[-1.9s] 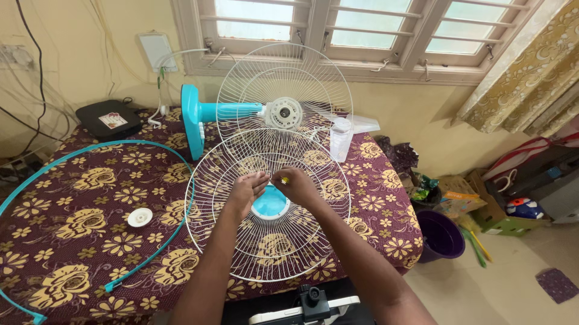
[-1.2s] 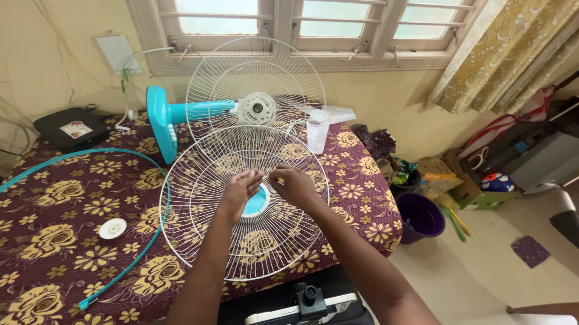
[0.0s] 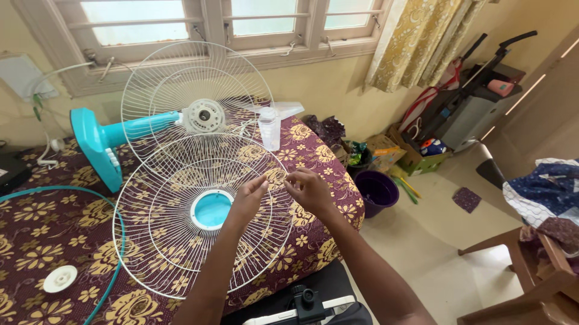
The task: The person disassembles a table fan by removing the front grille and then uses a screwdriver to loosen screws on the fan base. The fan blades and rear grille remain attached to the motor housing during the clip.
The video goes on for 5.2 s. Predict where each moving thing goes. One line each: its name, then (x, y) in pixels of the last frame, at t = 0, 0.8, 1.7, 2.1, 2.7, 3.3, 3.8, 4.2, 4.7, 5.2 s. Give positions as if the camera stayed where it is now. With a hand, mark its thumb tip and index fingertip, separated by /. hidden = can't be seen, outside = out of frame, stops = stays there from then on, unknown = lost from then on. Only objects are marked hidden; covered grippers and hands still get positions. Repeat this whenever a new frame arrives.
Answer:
yellow screwdriver: (295, 184) (330, 184) hidden hidden (348, 183) (333, 190) (319, 186) (317, 184) (311, 182) (310, 181)
left hand: (265, 184)/(264, 175) (308, 199)/(281, 166) (321, 228)/(306, 177) (321, 229)/(305, 178) (320, 227)/(302, 177) (316, 229)/(298, 178) (312, 229)/(293, 177) (307, 226)/(289, 178) (300, 228)/(276, 180) (296, 230)/(270, 182)
right hand: (285, 183)/(287, 184) (318, 185)/(321, 186) (316, 188)/(318, 188) (315, 187)/(314, 185) (340, 185)/(340, 179) (319, 199)/(325, 192) (308, 190)/(310, 186) stops

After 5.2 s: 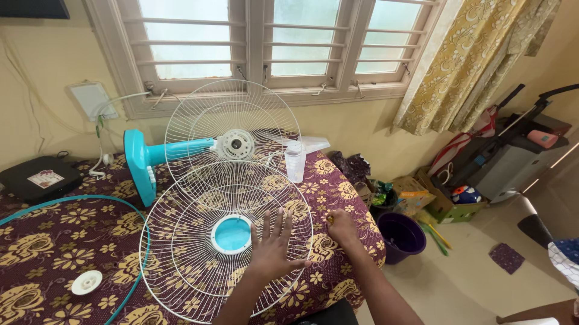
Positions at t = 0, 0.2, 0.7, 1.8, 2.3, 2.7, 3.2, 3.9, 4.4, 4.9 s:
white wire front grille: (227, 240) (227, 240) (227, 240) (227, 240) (227, 240) (227, 240) (227, 240) (225, 243) (222, 238) (214, 231)
yellow screwdriver: (329, 218) (329, 219) (324, 216) (351, 197) (342, 203) (314, 199) (298, 212) stops
left hand: (311, 267)/(289, 215) (309, 268)/(284, 215) (298, 264)/(274, 214) (292, 258)/(266, 213) (283, 256)/(257, 213) (238, 246)/(198, 213) (187, 260)/(128, 247) (156, 290)/(125, 279) (152, 290)/(126, 276) (142, 290)/(137, 273)
right hand: (328, 223)/(327, 222) (324, 223)/(326, 223) (322, 221)/(324, 221) (344, 189)/(346, 192) (333, 197)/(332, 200) (312, 208)/(312, 204) (305, 214)/(304, 206) (298, 230)/(300, 214) (300, 228)/(299, 211) (295, 220)/(292, 204)

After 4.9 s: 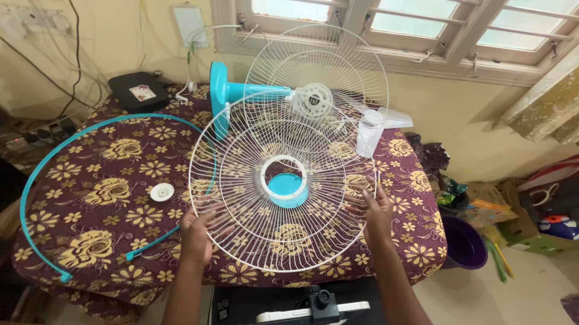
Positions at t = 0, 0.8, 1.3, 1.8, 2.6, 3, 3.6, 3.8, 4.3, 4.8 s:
white wire front grille: (283, 180) (130, 141) (82, 160) (87, 169) (94, 173) (92, 168) stops
round turquoise grille cap: (288, 190) (288, 190) (287, 190) (285, 195) (279, 197) (276, 197) (237, 188) (225, 186) (216, 184) (210, 182)
left hand: (213, 212)/(212, 196) (107, 236)/(86, 223) (86, 248)/(57, 242) (89, 232)/(65, 238) (83, 224)/(57, 239) (84, 221)/(52, 228) (170, 220)/(147, 221) (170, 214)/(138, 216) (173, 214)/(147, 207) (176, 212)/(147, 206)
right hand: (366, 192)/(367, 176) (296, 202)/(301, 186) (288, 215)/(292, 198) (287, 215)/(291, 210) (286, 216)/(288, 211) (283, 215)/(286, 211) (246, 204)/(248, 198) (233, 201)/(236, 195) (223, 198)/(225, 191) (216, 195)/(218, 187)

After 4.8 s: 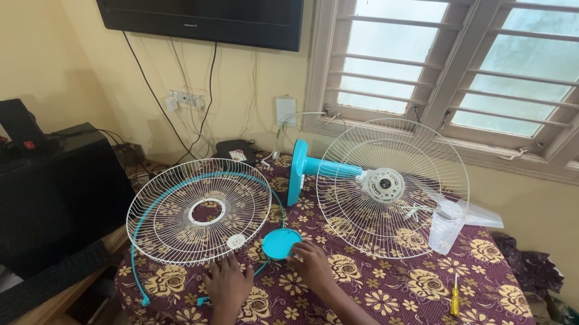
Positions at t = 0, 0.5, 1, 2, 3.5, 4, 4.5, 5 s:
round turquoise grille cap: (281, 244) (279, 238) (279, 242) (279, 244) (262, 251) stops
round white plastic nut: (235, 241) (235, 241) (233, 241) (238, 262) (238, 275) stops
left hand: (249, 266)/(228, 253) (255, 264)/(244, 244) (261, 263)/(241, 245) (262, 272)/(247, 259) (262, 292)/(259, 292) (288, 278)/(281, 265) (339, 287)/(333, 270) (365, 302)/(360, 280)
right hand: (286, 258)/(289, 251) (285, 256)/(287, 250) (284, 259)/(288, 251) (284, 259)/(288, 252) (272, 266)/(271, 261) (296, 269)/(294, 254) outside outside

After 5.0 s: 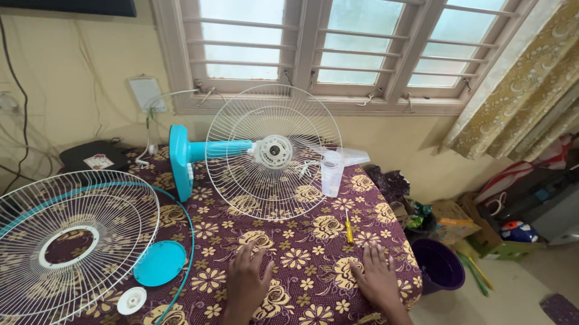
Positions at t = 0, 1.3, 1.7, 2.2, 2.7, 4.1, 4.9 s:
left hand: (271, 265)/(262, 247) (281, 267)/(272, 256) (281, 268)/(273, 255) (281, 268)/(272, 256) (281, 269)/(272, 256) (311, 278)/(295, 251) (313, 277)/(299, 251)
right hand: (352, 262)/(369, 244) (363, 233)/(360, 233) (363, 226)/(363, 224) (365, 220)/(362, 215) (354, 237)/(361, 221) (353, 267)/(374, 246) (340, 229)/(340, 226)

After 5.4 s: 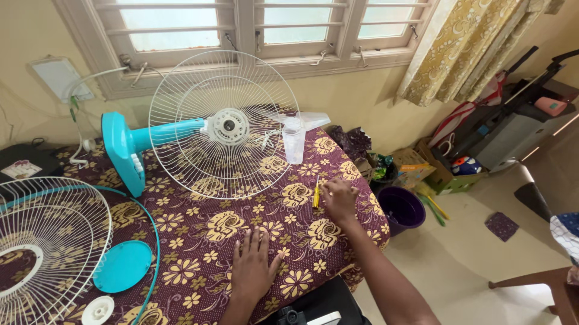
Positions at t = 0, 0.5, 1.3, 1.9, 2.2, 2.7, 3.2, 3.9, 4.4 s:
turquoise fan body with rear grille: (194, 125) (194, 125) (194, 125) (194, 125) (194, 125) (191, 128) (190, 130) (188, 141) (192, 147)
left hand: (280, 254)/(262, 231) (281, 253)/(264, 231) (226, 246)/(201, 226) (146, 207)/(94, 200) (134, 186)/(82, 183) (137, 182)/(120, 185) (139, 186)/(128, 195) (158, 199)/(146, 216) (189, 202)/(179, 222)
right hand: (322, 188)/(323, 185) (339, 194)/(341, 192) (310, 191)/(315, 186) (260, 196)/(273, 175) (263, 190)/(280, 170) (271, 178)/(289, 161) (274, 178)/(289, 160) (281, 167)/(292, 151) (291, 159)/(299, 141)

